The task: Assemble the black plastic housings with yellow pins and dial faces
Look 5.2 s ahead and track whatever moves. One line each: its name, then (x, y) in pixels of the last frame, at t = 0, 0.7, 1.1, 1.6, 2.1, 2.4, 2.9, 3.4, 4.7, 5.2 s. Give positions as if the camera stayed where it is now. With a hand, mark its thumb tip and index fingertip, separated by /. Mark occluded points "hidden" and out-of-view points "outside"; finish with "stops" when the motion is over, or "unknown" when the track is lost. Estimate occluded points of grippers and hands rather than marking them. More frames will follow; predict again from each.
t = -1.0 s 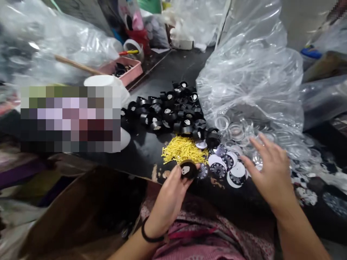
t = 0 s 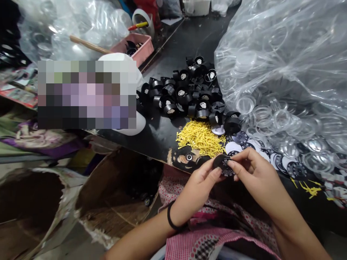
black round plastic housing: (222, 165) (211, 161) (208, 157) (199, 154) (202, 153) (216, 157) (218, 161) (219, 162) (221, 165) (226, 165)
black printed dial face: (226, 166) (211, 160) (208, 157) (199, 153) (203, 153) (217, 160) hidden hidden (222, 164) (226, 163)
small yellow pin: hidden hidden hidden (219, 159) (216, 164) (218, 162) (220, 166) (221, 168) (221, 165) (225, 163)
left hand: (221, 167)/(225, 153) (210, 161)/(212, 154) (205, 157)/(207, 150) (197, 156)/(202, 149) (205, 156)/(206, 145) (219, 163)/(219, 153) (222, 169)/(221, 158) (221, 169)/(220, 159) (223, 163)/(225, 154) (221, 163)/(232, 154)
right hand: (229, 162)/(232, 164) (227, 159)/(227, 161) (220, 160)/(222, 162) (224, 161)/(224, 164) (221, 166)/(221, 168) (224, 165)/(224, 170) (226, 169)/(226, 175) (227, 168)/(227, 177) (281, 128)/(279, 119) unknown

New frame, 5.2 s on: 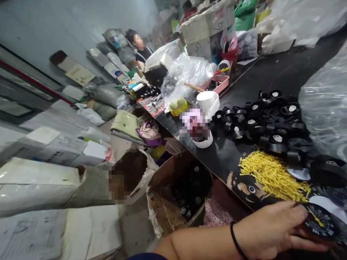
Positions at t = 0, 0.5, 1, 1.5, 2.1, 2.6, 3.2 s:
black round plastic housing: (318, 222) (302, 229) hidden hidden hidden hidden hidden
black round plastic housing: hidden hidden hidden (254, 161) (291, 198) (306, 209) (313, 219)
black printed dial face: hidden hidden hidden (337, 226) (334, 219) (318, 218) (324, 224)
left hand: (315, 216)/(327, 212) (326, 245)/(323, 216) (223, 169)/(224, 158) (246, 157)/(243, 150) (283, 189)/(299, 190) (307, 207)/(315, 200) (313, 220)/(323, 211)

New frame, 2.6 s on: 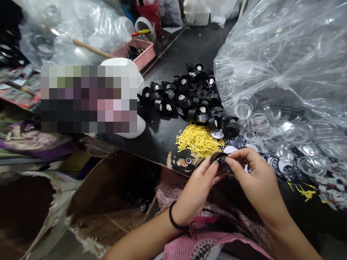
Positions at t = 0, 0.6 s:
left hand: (219, 160)/(224, 152) (222, 168)/(228, 158)
right hand: (230, 158)/(231, 159) (229, 161)/(236, 164)

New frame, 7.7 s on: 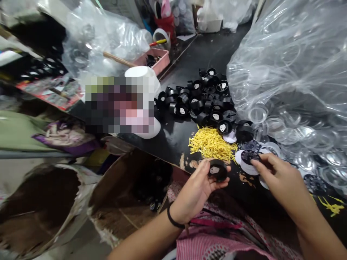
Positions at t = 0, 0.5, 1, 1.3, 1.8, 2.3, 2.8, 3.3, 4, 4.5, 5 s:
black round plastic housing: (217, 170) (224, 172) (217, 167) (224, 166) (227, 175) (216, 156) (215, 162) (221, 164) (223, 167) (224, 167) (229, 169)
black printed dial face: (250, 157) (243, 160) (235, 163) (228, 166) (230, 178) (217, 155) (215, 161) (222, 163) hidden hidden hidden
left hand: (208, 160)/(219, 163) (213, 161)/(230, 161) (208, 159)/(219, 154) (220, 163)/(228, 157) (232, 182)/(234, 168) (215, 156)/(218, 150) (216, 162)/(219, 157) (218, 165)/(216, 151) (227, 176)/(226, 161) (227, 177)/(227, 158) (227, 173)/(231, 157)

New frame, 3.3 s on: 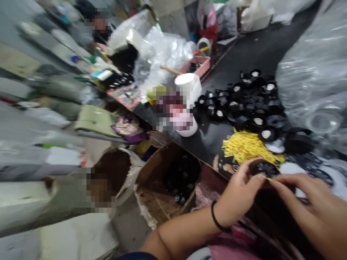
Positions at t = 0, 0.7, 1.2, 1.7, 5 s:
black round plastic housing: (265, 172) (266, 175) (269, 176) (277, 179) hidden
left hand: (261, 172)/(257, 157) (272, 186)/(271, 170) (274, 188)/(272, 167) (276, 183)/(280, 167) (255, 166)/(268, 171)
right hand: (272, 183)/(270, 184) (283, 187)/(279, 192) unknown

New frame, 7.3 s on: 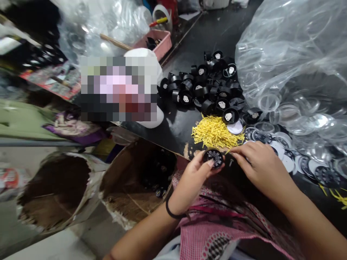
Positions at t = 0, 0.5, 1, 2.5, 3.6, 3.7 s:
black round plastic housing: (214, 159) (217, 158) (225, 154) (229, 158) (232, 166) (239, 172)
black printed dial face: (214, 158) (218, 156) (227, 154) hidden hidden hidden
small yellow pin: (227, 152) (228, 155) (229, 159) hidden hidden hidden
clear round plastic cover: hidden hidden hidden hidden (234, 163) (240, 167)
left hand: (217, 162)/(219, 154) (217, 157)/(220, 150) (224, 156)/(222, 145) (228, 161)/(234, 149) (240, 168)/(245, 152) (244, 172)/(247, 157)

